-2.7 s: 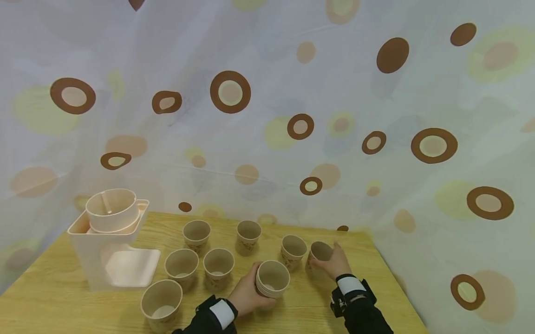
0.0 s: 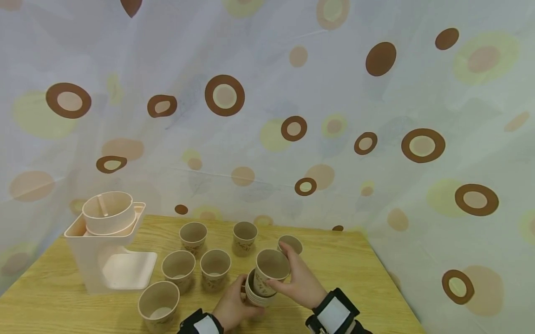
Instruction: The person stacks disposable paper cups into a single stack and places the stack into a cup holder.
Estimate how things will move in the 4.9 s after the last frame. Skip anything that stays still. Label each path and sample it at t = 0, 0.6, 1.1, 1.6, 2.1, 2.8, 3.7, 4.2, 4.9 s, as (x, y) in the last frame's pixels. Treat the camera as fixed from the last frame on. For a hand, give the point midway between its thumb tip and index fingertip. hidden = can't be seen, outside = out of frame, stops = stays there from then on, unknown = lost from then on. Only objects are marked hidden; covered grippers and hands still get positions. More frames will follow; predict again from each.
stack of paper cups: (259, 294) (257, 294) (257, 293) (256, 294) (256, 293) (258, 287) stops
brown paper cup: (271, 271) (265, 274) (264, 276) (263, 278) (260, 280) (260, 278) hidden hidden hidden
right hand: (278, 255) (272, 261) (271, 264) (269, 268) (267, 271) (270, 263) (297, 245) stops

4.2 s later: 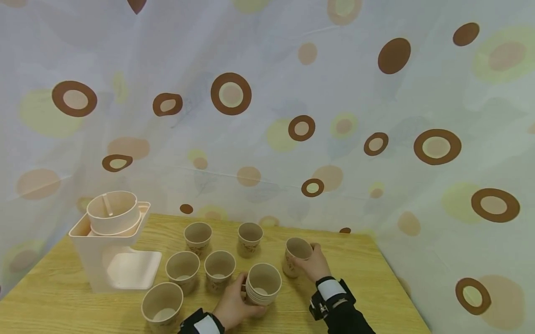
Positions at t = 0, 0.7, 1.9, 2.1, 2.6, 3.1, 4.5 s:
brown paper cup: (297, 254) (296, 254) (286, 257) (282, 259) (269, 266) (268, 268) (265, 278)
right hand: (305, 248) (303, 246) (293, 248) (289, 250) (276, 256) (275, 259) (275, 270)

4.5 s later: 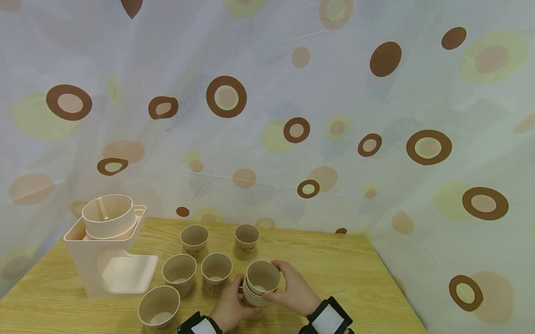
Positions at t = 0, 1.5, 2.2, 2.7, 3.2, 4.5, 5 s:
brown paper cup: (160, 310) (160, 310) (167, 304) (168, 306) (203, 280) (263, 264) (267, 271)
left hand: (265, 288) (246, 282) (182, 300) (181, 297) (217, 273) (273, 253) (277, 260)
right hand: (272, 271) (268, 276) (268, 278) stops

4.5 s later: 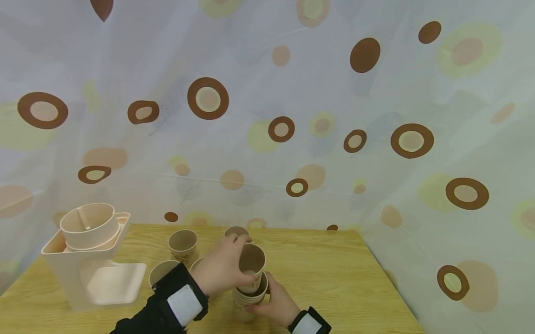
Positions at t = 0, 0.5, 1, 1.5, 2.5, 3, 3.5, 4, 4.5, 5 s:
brown paper cup: (250, 265) (255, 272) (256, 274) (256, 277) (256, 280) (255, 282) (255, 283) hidden hidden hidden
brown paper cup: (196, 266) (196, 266) (196, 266) (196, 266) (196, 266) (196, 266) (196, 266) (196, 266) (210, 277) (209, 278)
left hand: (260, 254) (264, 260) (266, 264) (265, 269) (264, 273) (263, 275) (263, 276) (252, 267) (221, 269) (223, 265)

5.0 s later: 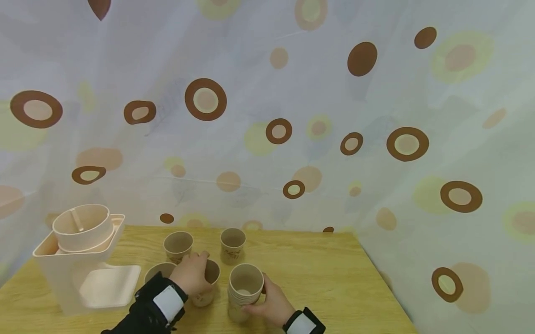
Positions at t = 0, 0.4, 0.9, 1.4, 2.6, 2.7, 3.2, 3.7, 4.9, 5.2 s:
stack of paper cups: (245, 291) (243, 289) (236, 290) (234, 290) (235, 297) stops
brown paper cup: (206, 280) (204, 272) (206, 257) (210, 253) (237, 265) (238, 265) (240, 268) (240, 269) (240, 273) (240, 274)
left hand: (219, 267) (216, 260) (217, 246) (220, 242) (248, 256) (248, 257) (250, 259) (249, 260) (250, 266) (251, 267)
right hand: (252, 283) (250, 282) (244, 283) stops

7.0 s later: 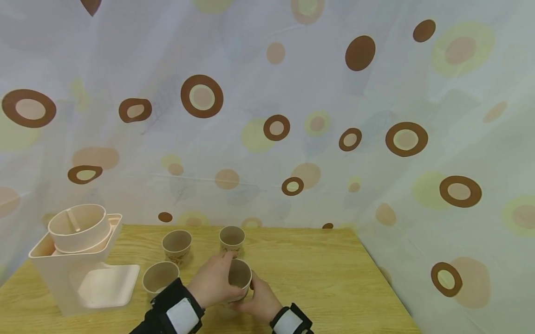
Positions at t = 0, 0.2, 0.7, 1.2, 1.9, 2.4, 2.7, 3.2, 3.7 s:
stack of paper cups: (236, 300) (236, 299) (232, 286) (226, 286) (227, 287) (228, 287) (228, 288) stops
brown paper cup: (160, 278) (160, 278) (160, 278) (162, 282) (182, 268) (193, 254) (200, 247) (217, 252) (227, 259)
left hand: (248, 269) (247, 269) (199, 262) (181, 269) (203, 249) (214, 234) (220, 230) (235, 231) (246, 239)

